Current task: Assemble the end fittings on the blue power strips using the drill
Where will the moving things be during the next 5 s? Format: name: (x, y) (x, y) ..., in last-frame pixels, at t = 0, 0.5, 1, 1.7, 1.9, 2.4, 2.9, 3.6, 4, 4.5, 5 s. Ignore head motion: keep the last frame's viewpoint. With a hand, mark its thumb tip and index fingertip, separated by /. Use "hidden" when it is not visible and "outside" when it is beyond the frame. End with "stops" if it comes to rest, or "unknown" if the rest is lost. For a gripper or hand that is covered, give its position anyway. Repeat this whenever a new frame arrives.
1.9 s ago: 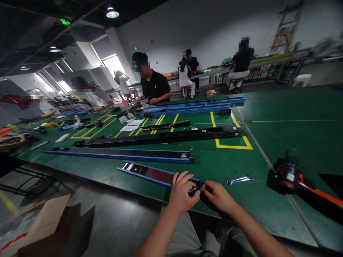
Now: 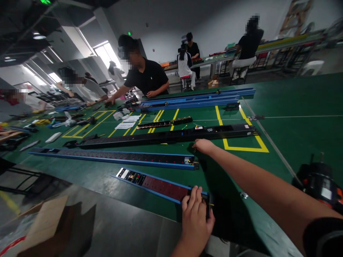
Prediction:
short blue power strip: (160, 188) (161, 189) (161, 192) (160, 190) (160, 190) (158, 198) (157, 199) (159, 200) (160, 201) stops
black end cap bracket: (210, 203) (210, 207) (206, 202) (208, 199) (211, 202) (218, 203) (218, 204) (220, 202) (222, 203) (225, 201) (225, 202)
left hand: (208, 210)/(208, 205) (211, 214)/(207, 206) (203, 213)/(207, 208) (203, 221)/(202, 189) (204, 221)/(204, 190) (209, 224)/(204, 192) (212, 226)/(204, 194) (215, 227)/(207, 193) (218, 229)/(209, 195) (222, 228)/(214, 193) (221, 227)/(214, 194)
right hand: (197, 148)/(194, 148) (219, 190)/(214, 189) (214, 197)/(211, 197) (213, 198)/(212, 199) (214, 198)/(213, 198) (213, 199)/(213, 199) (214, 199)/(214, 200) (217, 198)/(217, 198) (221, 200)/(220, 201) (224, 197)/(223, 197) (226, 196)/(224, 195)

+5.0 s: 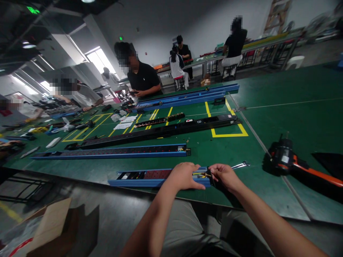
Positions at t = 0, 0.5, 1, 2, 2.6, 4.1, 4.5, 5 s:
left hand: (206, 191)/(201, 169) (205, 189)/(200, 166) (204, 189)/(200, 167) (199, 184)/(196, 165) (200, 183)/(197, 164) (196, 134)/(194, 135) (203, 171)/(200, 171) (218, 198)/(214, 199)
right hand: (210, 169)/(209, 170) (208, 168)/(208, 170) (215, 165)/(213, 164) (233, 171)/(232, 169) (232, 171)/(230, 169) (232, 171)/(228, 170) (233, 176)/(225, 170) (221, 202)/(217, 203)

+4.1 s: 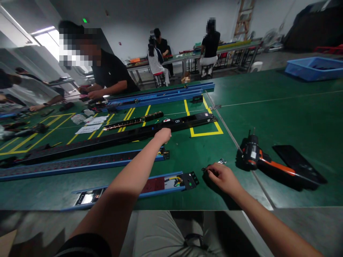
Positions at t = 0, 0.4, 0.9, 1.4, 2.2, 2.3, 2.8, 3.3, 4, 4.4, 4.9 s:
short blue power strip: (134, 190) (134, 190) (134, 190) (129, 193) stops
left hand: (173, 136)/(171, 136) (178, 180)/(175, 180) (194, 208)/(191, 209) (181, 182)/(182, 177) (179, 183)/(182, 182) (179, 183)/(182, 183) (178, 184)/(182, 184) (178, 184)/(183, 185) (176, 184)/(181, 176) (178, 183)/(181, 181) (176, 183)/(182, 184)
right hand: (209, 172)/(206, 172) (209, 178)/(203, 172) (197, 213)/(193, 214) (206, 194)/(195, 193) (189, 190)/(186, 189) (184, 187)/(183, 187) (182, 180)/(180, 182) stops

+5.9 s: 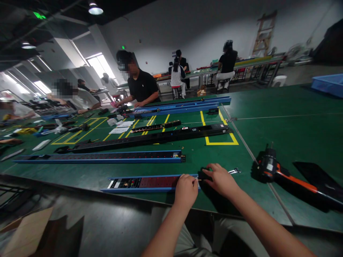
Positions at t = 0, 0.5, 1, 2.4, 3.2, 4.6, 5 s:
black end cap bracket: (204, 174) (211, 185) (202, 180) (199, 181) stops
left hand: (195, 179)/(197, 184) (194, 180)/(197, 184) (194, 180)/(197, 184) (197, 181)/(197, 185) (202, 192)/(195, 183) stops
right hand: (208, 178)/(204, 172) (221, 193)/(218, 193) (205, 184)/(201, 182) (201, 182)/(198, 180) (201, 182)/(198, 182) (201, 182)/(198, 182) (200, 181)/(201, 184)

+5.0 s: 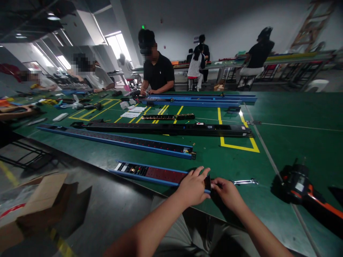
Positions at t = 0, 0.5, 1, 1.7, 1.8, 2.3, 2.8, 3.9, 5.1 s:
black end cap bracket: (208, 183) (210, 184) (211, 184) (213, 185) (213, 184) (213, 185) (212, 184) (216, 181) (229, 162)
left hand: (211, 198)/(207, 183) (211, 197)/(207, 182) (214, 193)/(212, 188) (213, 191)/(214, 188) (212, 191)/(214, 189) (214, 194)/(208, 186) (209, 187)/(211, 186) stops
right hand: (211, 184)/(210, 188) (215, 186)/(213, 187) (217, 187)/(215, 187) (216, 185)/(215, 188) (216, 186)/(215, 188) (217, 186)/(215, 188) (215, 186)/(214, 188) (214, 185)/(214, 179) (230, 164)/(231, 164)

